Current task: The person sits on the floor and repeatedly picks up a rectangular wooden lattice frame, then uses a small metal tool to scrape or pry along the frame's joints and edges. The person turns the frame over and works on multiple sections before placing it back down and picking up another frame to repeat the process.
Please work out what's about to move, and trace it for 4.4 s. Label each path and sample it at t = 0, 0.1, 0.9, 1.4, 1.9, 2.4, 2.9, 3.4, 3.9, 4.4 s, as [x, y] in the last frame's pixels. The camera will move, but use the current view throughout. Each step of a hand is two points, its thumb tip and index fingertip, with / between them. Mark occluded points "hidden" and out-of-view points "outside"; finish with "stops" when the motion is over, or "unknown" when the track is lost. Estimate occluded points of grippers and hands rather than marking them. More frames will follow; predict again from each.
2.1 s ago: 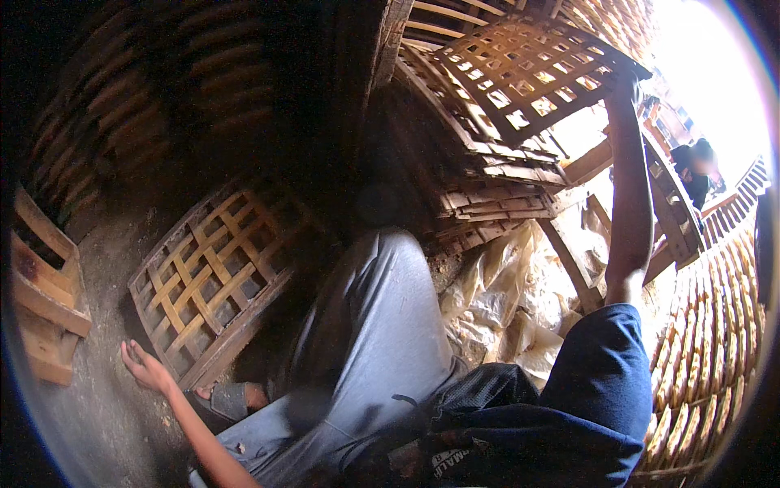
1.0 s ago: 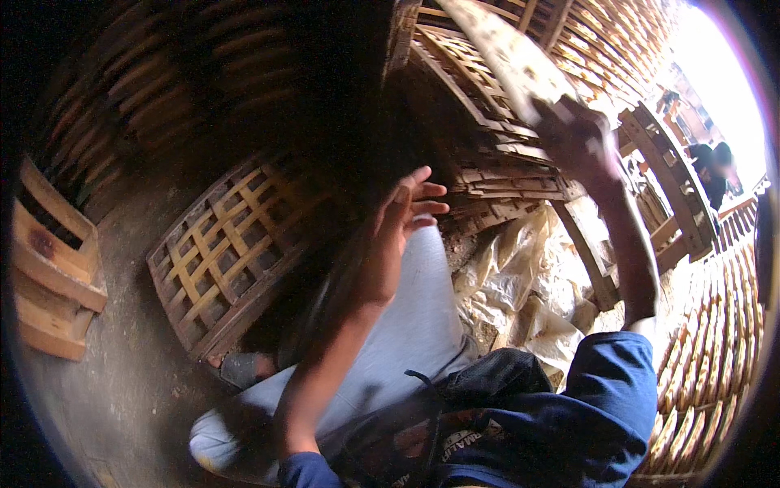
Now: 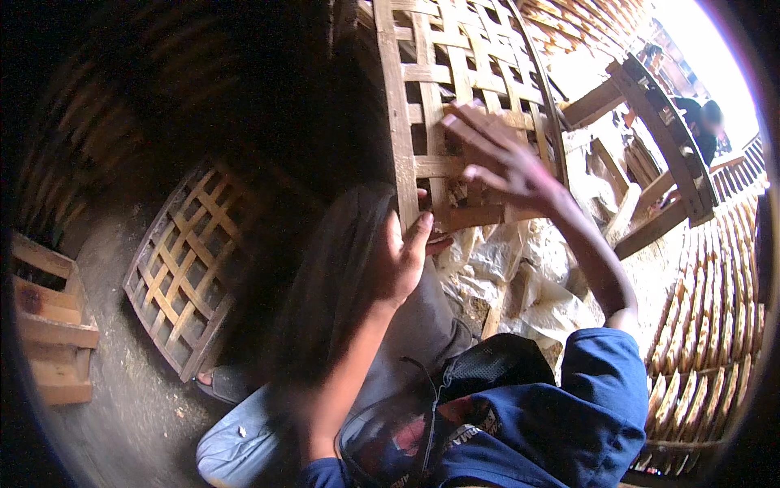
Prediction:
left hand: [430, 214]/[424, 195] [417, 219]/[410, 198] [416, 221]/[415, 208] [419, 226]/[415, 210] [410, 219]/[405, 206] stops
right hand: [469, 169]/[459, 115] [489, 117]/[494, 77] [426, 87]/[416, 63] [411, 91]/[403, 79] [426, 105]/[425, 90] [411, 89]/[405, 76] [404, 87]/[403, 75] [441, 94]/[450, 90] [404, 143]/[400, 125] [411, 145]/[400, 134]

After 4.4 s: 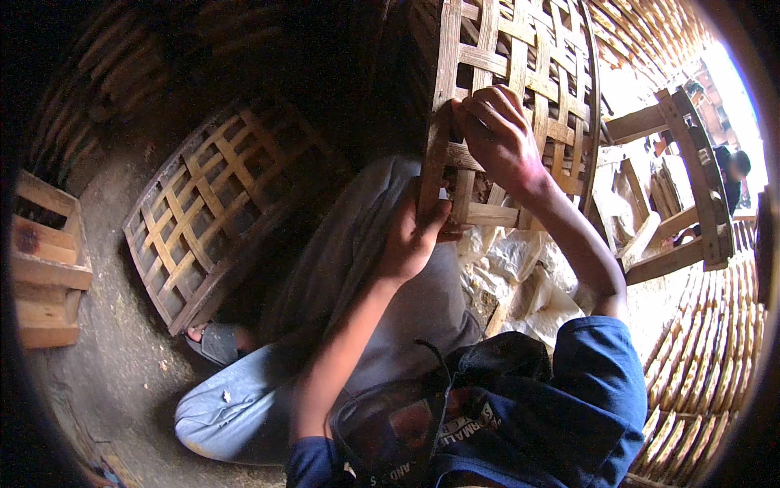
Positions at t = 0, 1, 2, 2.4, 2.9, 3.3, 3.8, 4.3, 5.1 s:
right hand: [466, 122]/[458, 108] [470, 90]/[461, 85] [467, 66]/[469, 56] [468, 65]/[465, 60] [516, 100]/[525, 103] [507, 133]/[508, 112] [495, 131]/[497, 120] [457, 162]/[455, 137] [483, 140]/[486, 135]

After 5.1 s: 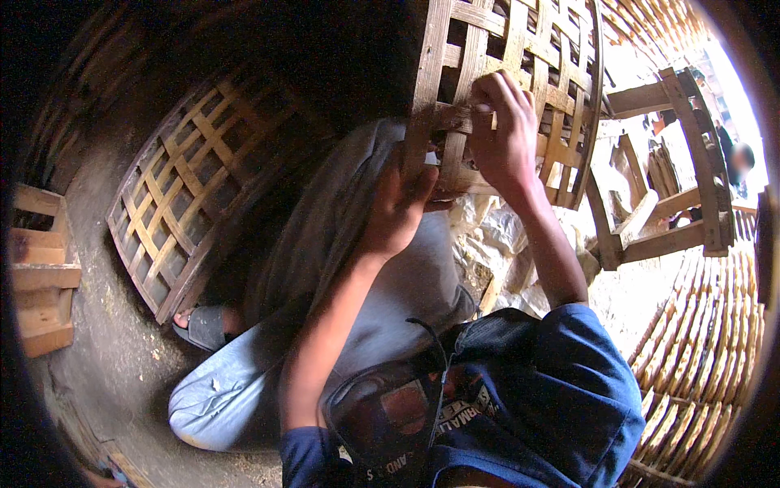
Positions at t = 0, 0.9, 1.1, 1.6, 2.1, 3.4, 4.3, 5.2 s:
woven wooden lattice frame: [517, 59] [518, 72] [512, 74] [517, 74] [517, 74] [525, 85] [720, 197] [556, 104]
left hand: [440, 169]/[430, 140] [430, 174]/[426, 147] [417, 164]/[434, 152] [419, 159]/[431, 144] [435, 173]/[423, 140] [436, 175]/[430, 147] [640, 324]/[684, 280] [505, 146]/[501, 129]
right hand: [477, 102]/[480, 98] [494, 163]/[505, 158] [454, 203]/[451, 171] [484, 214]/[487, 213] [493, 199]/[509, 158] [507, 203]/[507, 194] [703, 297]/[713, 274] [608, 214]/[597, 195]

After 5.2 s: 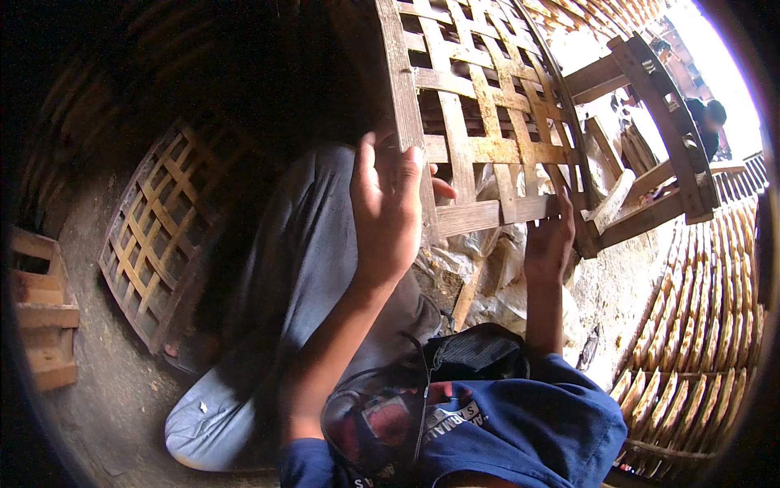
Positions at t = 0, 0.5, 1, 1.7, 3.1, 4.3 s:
woven wooden lattice frame: [485, 98] [471, 78] [463, 76] [466, 81] [469, 65] [464, 72]
left hand: [419, 150]/[417, 134] [412, 159]/[396, 135] [409, 172]/[395, 143] [403, 171]/[396, 145] [391, 172]/[384, 151] [390, 178]/[384, 153]
right hand: [567, 199]/[555, 182] [440, 104]/[423, 65] [435, 119]/[418, 94] [436, 142]/[430, 120] [429, 24]/[426, 23] outside

